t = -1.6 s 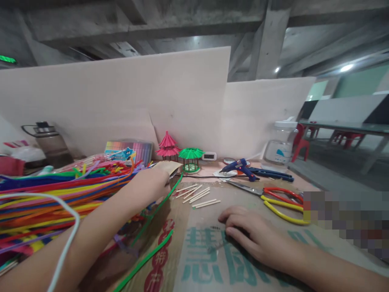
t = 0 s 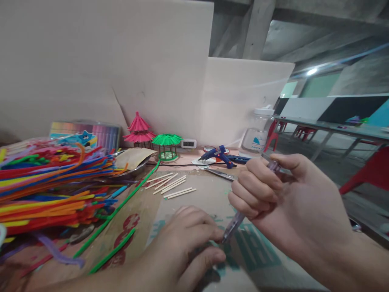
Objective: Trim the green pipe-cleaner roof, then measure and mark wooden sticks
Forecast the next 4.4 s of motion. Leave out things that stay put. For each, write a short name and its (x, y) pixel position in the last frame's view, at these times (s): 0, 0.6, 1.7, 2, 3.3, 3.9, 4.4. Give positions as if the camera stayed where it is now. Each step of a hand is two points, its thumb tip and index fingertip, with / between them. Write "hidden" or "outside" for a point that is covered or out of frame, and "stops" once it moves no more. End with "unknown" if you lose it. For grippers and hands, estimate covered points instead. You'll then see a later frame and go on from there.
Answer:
purple pen: (246, 207) (221, 181) (235, 181) (235, 180) (234, 181) (233, 184) (241, 146)
left hand: (225, 254)/(225, 257) (207, 224)/(205, 233) (216, 232)/(215, 240) (216, 235)/(215, 241) (215, 234)/(213, 242) (216, 235)/(213, 247) (176, 255)/(181, 218)
right hand: (270, 154)/(286, 188) (227, 128)/(246, 152) (242, 139)/(259, 158) (243, 137)/(259, 156) (243, 131)/(260, 156) (243, 125)/(258, 160) (257, 112)/(251, 129)

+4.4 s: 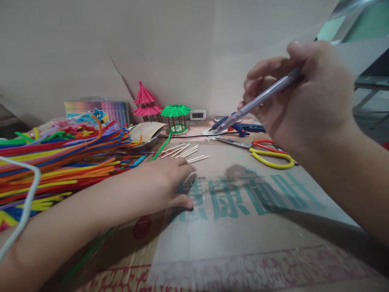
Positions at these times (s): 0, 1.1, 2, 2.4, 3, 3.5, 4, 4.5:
purple pen: (258, 101) (222, 172) (227, 162) (226, 164) (250, 152) (235, 154) (229, 167) (232, 152)
short wooden stick: (198, 159) (198, 159) (198, 159) (199, 159) (215, 170) (209, 171) (206, 171) (211, 166)
left hand: (193, 204)/(195, 179) (188, 142)/(180, 154) (188, 165)/(185, 162) (188, 164)/(184, 167) (203, 173)/(201, 175) (197, 196)/(198, 192) (194, 205)/(205, 197) (195, 181)/(201, 177)
right hand: (284, 51)/(276, 70) (225, 223)/(231, 208) (223, 182)/(220, 177) (222, 183)/(218, 179) (236, 159)/(238, 162) (225, 169)/(229, 167) (228, 182)/(220, 181) (227, 170)/(225, 167)

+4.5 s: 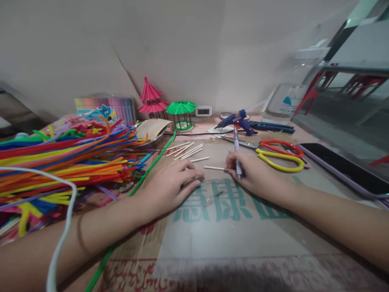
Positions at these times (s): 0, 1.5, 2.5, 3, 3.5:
purple pen: (237, 152) (229, 172) (234, 163) stops
left hand: (199, 181)/(205, 177) (201, 220)/(199, 177) (209, 211)/(208, 185) (209, 286)/(228, 222) (169, 228)/(173, 197)
right hand: (231, 170)/(229, 168) (226, 189)/(227, 191) (237, 179)/(229, 179) stops

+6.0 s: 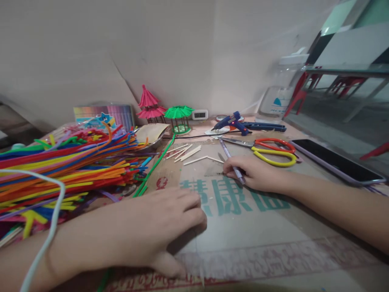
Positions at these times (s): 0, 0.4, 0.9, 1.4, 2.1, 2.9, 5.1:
purple pen: (232, 161) (232, 161) (232, 161) (231, 161) (231, 171) (231, 186) (304, 94)
red and yellow handled scissors: (258, 148) (258, 148) (258, 148) (258, 148) (258, 148) (258, 148) (283, 98)
short wooden stick: (215, 160) (215, 160) (215, 160) (215, 160) (208, 179) (211, 191) hidden
left hand: (183, 283)/(197, 233) (199, 272)/(206, 263) (202, 198)/(207, 193) (195, 213)/(199, 214) (218, 235)/(221, 201) (218, 224)/(226, 221) outside
right hand: (232, 176)/(227, 176) (231, 175)/(227, 175) (232, 175)/(227, 175) (231, 175)/(227, 176) (234, 187)/(228, 193) (234, 199)/(222, 205) (283, 116)/(296, 104)

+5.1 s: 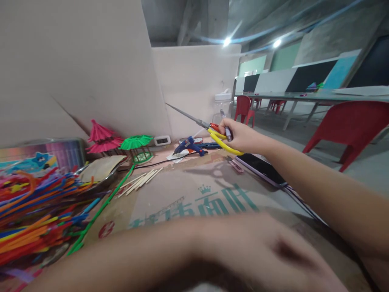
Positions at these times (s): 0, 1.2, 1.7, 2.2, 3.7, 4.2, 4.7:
purple pen: (226, 127) (224, 132) (214, 157) hidden (200, 170) stops
red and yellow handled scissors: (213, 131) (211, 136) (205, 168) hidden (202, 170) stops
left hand: outside (250, 253)/(248, 219) (171, 245)/(177, 238) (166, 254)/(179, 242) (112, 187)/(123, 187) (133, 192)/(136, 187) (131, 191)/(135, 188)
right hand: (218, 144)/(224, 134) (218, 149)/(221, 139) (214, 171)/(214, 167) unknown

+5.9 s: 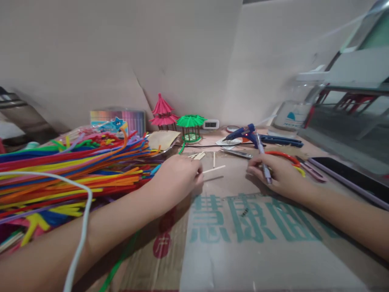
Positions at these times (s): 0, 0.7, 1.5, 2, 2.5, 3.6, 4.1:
purple pen: (263, 158) (265, 173) (250, 179) (249, 182) (244, 182) (241, 184) (272, 186)
short wooden stick: (213, 170) (242, 192) (230, 194) (229, 195) (227, 196) (225, 196) (232, 194)
left hand: (198, 176)/(195, 178) (227, 192)/(225, 192) (207, 233)/(228, 227) (213, 234)/(228, 225) (219, 235)/(228, 225) (207, 235)/(224, 234) (208, 227)/(224, 231)
right hand: (251, 169)/(252, 172) (250, 182)/(248, 182) (248, 197)/(244, 198) (246, 198)/(243, 201) (242, 199)/(236, 202) (242, 200)/(234, 203) (249, 187)/(239, 189)

